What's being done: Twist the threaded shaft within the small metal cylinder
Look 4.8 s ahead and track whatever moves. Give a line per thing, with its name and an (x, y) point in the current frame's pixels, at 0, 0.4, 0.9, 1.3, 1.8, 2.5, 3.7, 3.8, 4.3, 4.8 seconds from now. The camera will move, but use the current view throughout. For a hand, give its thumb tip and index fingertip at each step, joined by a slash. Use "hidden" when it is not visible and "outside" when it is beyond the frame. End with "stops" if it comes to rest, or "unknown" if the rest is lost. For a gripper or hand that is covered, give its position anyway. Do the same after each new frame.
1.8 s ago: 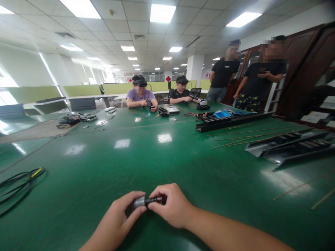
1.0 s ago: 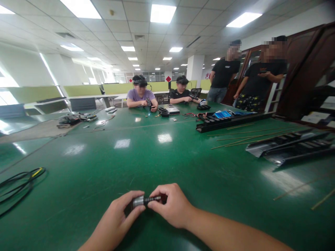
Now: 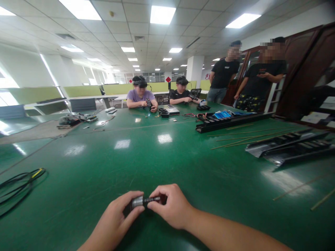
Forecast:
left hand: (141, 207)/(144, 197) (141, 207)/(143, 197) (140, 207)/(143, 196) (141, 207)/(143, 196) (139, 206)/(142, 196) (138, 205)/(141, 195) (137, 205)/(140, 194) stops

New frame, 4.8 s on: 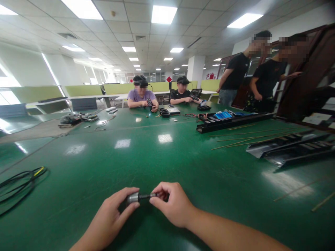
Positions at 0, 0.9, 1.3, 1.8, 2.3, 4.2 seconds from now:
right hand: (152, 200)/(151, 199) (152, 201)/(152, 199) (152, 200)/(152, 199) (152, 200)/(153, 198) (153, 199)/(153, 197) (147, 218)/(146, 215)

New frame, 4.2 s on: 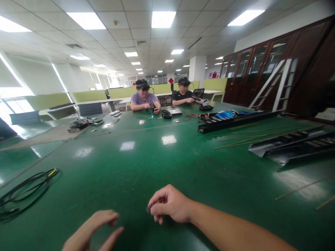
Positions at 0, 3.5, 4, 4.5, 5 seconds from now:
small metal cylinder with threaded shaft: hidden hidden hidden (118, 198) (152, 199)
right hand: (148, 213)/(148, 210) (148, 248)/(142, 229) (148, 250)/(142, 229) (161, 203)/(153, 193) (162, 206)/(152, 194)

